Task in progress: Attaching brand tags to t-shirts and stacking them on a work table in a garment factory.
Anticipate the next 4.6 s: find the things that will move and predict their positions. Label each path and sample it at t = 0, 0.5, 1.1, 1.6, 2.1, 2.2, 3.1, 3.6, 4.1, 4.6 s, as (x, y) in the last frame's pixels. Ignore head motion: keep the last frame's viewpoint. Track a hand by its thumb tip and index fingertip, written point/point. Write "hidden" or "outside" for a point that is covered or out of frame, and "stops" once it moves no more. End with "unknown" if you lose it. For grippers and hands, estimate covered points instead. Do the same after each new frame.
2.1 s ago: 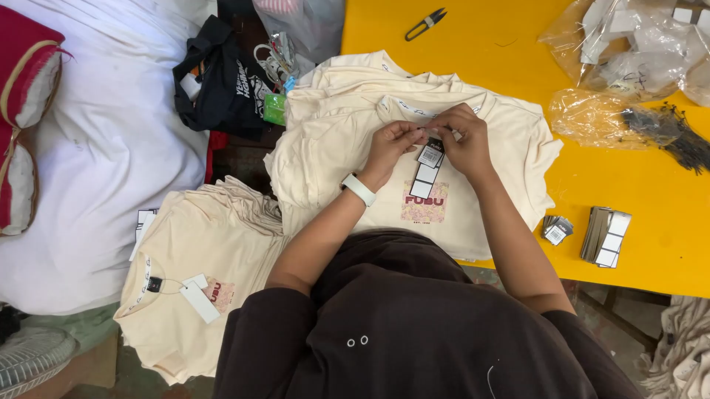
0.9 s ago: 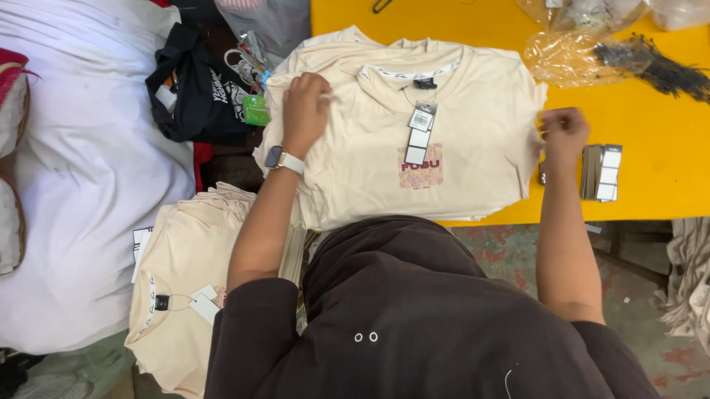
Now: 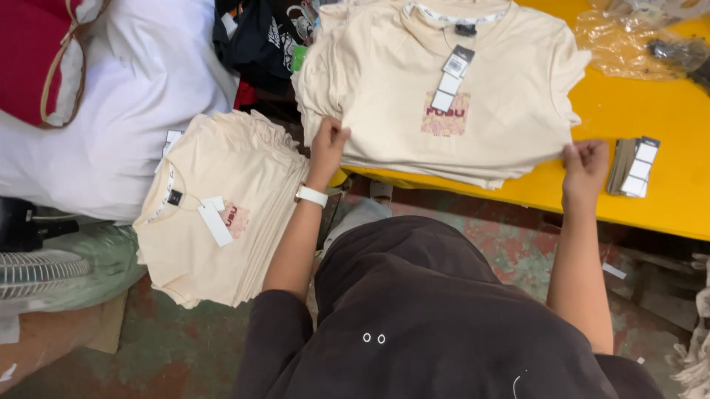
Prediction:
cream FUBU t-shirt: (449, 94) (438, 156) (344, 222) (358, 279) (380, 306) (380, 308) (307, 315) (104, 188) (216, 202) (216, 200)
left hand: (347, 129)/(341, 132) (227, 193)/(217, 193) (292, 322)/(287, 297) (231, 380)/(242, 363) (274, 326)/(248, 313) (268, 356)/(277, 348) outside outside/(20, 394) (244, 282)/(239, 274) (277, 214)/(274, 205)
right hand: (572, 145)/(580, 151) (646, 85)/(663, 72) (446, 193)/(446, 187) (456, 172)/(452, 166) (437, 218)/(420, 216) (431, 208)/(415, 210) (369, 170)/(362, 166) (178, 17)/(160, 19) (288, 172)/(273, 158) (373, 213)/(378, 212)

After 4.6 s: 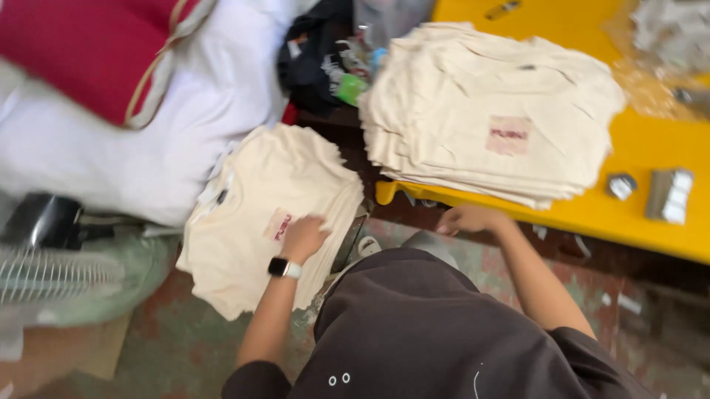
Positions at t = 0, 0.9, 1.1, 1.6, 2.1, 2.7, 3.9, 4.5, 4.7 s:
cream FUBU t-shirt: (505, 116) (514, 111) (507, 111) (569, 89) outside (468, 125) stops
black and white hang tag set: hidden hidden hidden hidden hidden hidden (632, 184) (686, 191) (692, 174)
left hand: (330, 231)/(325, 222) (422, 133)/(414, 142) (429, 142)/(419, 143) (430, 35)/(396, 17) outside (505, 159)/(507, 150) (632, 179)/(623, 175) (658, 177)/(647, 177) (701, 159)/(695, 153)
right hand: (436, 231)/(437, 231) (631, 141)/(648, 145) (636, 138)/(649, 127) outside unknown

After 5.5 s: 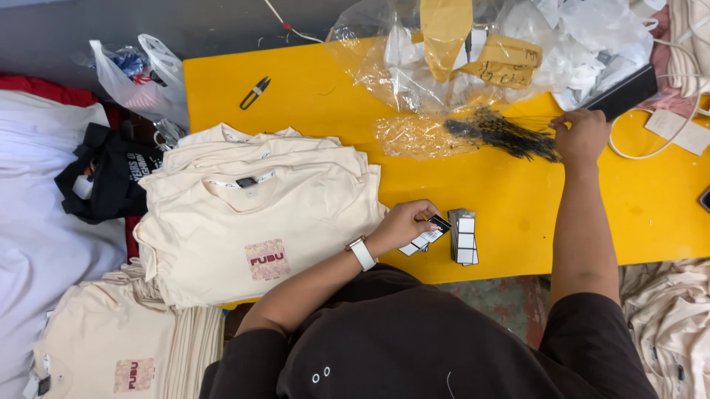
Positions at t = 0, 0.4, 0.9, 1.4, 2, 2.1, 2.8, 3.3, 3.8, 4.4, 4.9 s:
black and white hang tag set: (427, 233) (410, 249) (385, 272) (288, 280) (252, 280) (250, 273) (246, 234) (251, 244) (255, 253) (255, 253) (264, 237)
thin black tag string: (544, 120) (494, 150) (412, 200) (292, 273) (234, 266) (231, 259) (233, 229) (258, 230) (271, 209) (265, 210) (260, 210)
left hand: (437, 226)/(438, 217) (443, 243)/(459, 246) (376, 275)/(383, 269) (275, 272)/(268, 257) (237, 264)/(230, 249) (236, 257)/(229, 243) (228, 236)/(222, 232) (246, 253)/(249, 249) (242, 194)/(242, 191) (242, 197)/(242, 201) (266, 253)/(277, 253)
right hand: (558, 119)/(555, 122) (512, 209)/(505, 208) (414, 260)/(413, 259) (292, 271)/(291, 272) (233, 258)/(234, 263) (229, 253)/(231, 257) (239, 225)/(238, 220) (265, 213)/(264, 212) (267, 192)/(263, 185) (254, 200)/(249, 176) (263, 203)/(252, 191)

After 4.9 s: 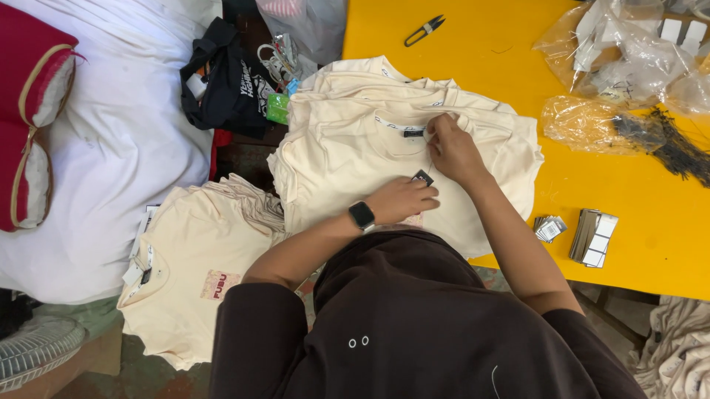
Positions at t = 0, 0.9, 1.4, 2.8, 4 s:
black and white hang tag set: (419, 182) (429, 169) hidden (410, 165) (404, 173)
thin black tag string: (429, 153) hidden hidden (404, 130) (401, 141)
left hand: (418, 198)/(431, 202) (435, 188)/(438, 191) (430, 185)/(431, 186) (396, 134)/(399, 129) (394, 144)/(397, 141)
right hand: (432, 146)/(430, 130) (434, 138)/(431, 132) (396, 138)/(397, 136) (416, 124)/(407, 120) (402, 140)/(405, 140)

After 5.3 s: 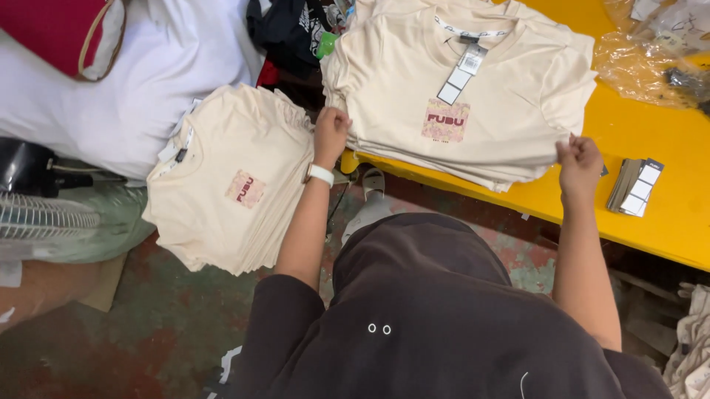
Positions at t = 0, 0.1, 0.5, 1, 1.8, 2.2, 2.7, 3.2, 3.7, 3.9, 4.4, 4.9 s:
cream FUBU t-shirt: (455, 94) (460, 90) (480, 94) (412, 194) (415, 245) (366, 270) (268, 234) (131, 144) (215, 172) stops
left hand: (346, 118)/(345, 120) (344, 108)/(343, 109) (277, 93)/(241, 89) (209, 239)/(189, 227) (227, 314)/(235, 295) (233, 301)/(232, 298) (104, 351)/(113, 336) (107, 306)/(104, 295) (288, 230)/(285, 224) (336, 198)/(336, 189) (399, 148)/(394, 139) (550, 159)/(545, 152)
right hand: (565, 140)/(569, 144) (593, 123)/(591, 130) outside (592, 149)/(605, 115) (575, 236)/(571, 229) (461, 214)/(451, 207) (321, 111)/(304, 113) (249, 69)/(224, 79) (328, 182)/(326, 182) (403, 161)/(397, 152) (571, 181)/(603, 153) (586, 174)/(603, 145)

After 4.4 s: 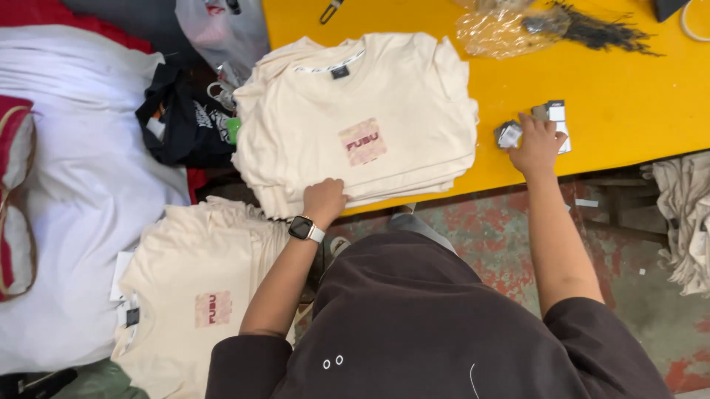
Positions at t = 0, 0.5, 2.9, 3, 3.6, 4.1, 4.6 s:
black and white hang tag set: hidden hidden (523, 100) (533, 88) (475, 113) (427, 149) (370, 144)
left hand: (349, 198)/(341, 192) (479, 152)/(472, 146) (515, 105)/(520, 98) (531, 77)/(539, 81) (471, 116)/(477, 111) (430, 148)/(430, 140) (372, 131)/(366, 109)

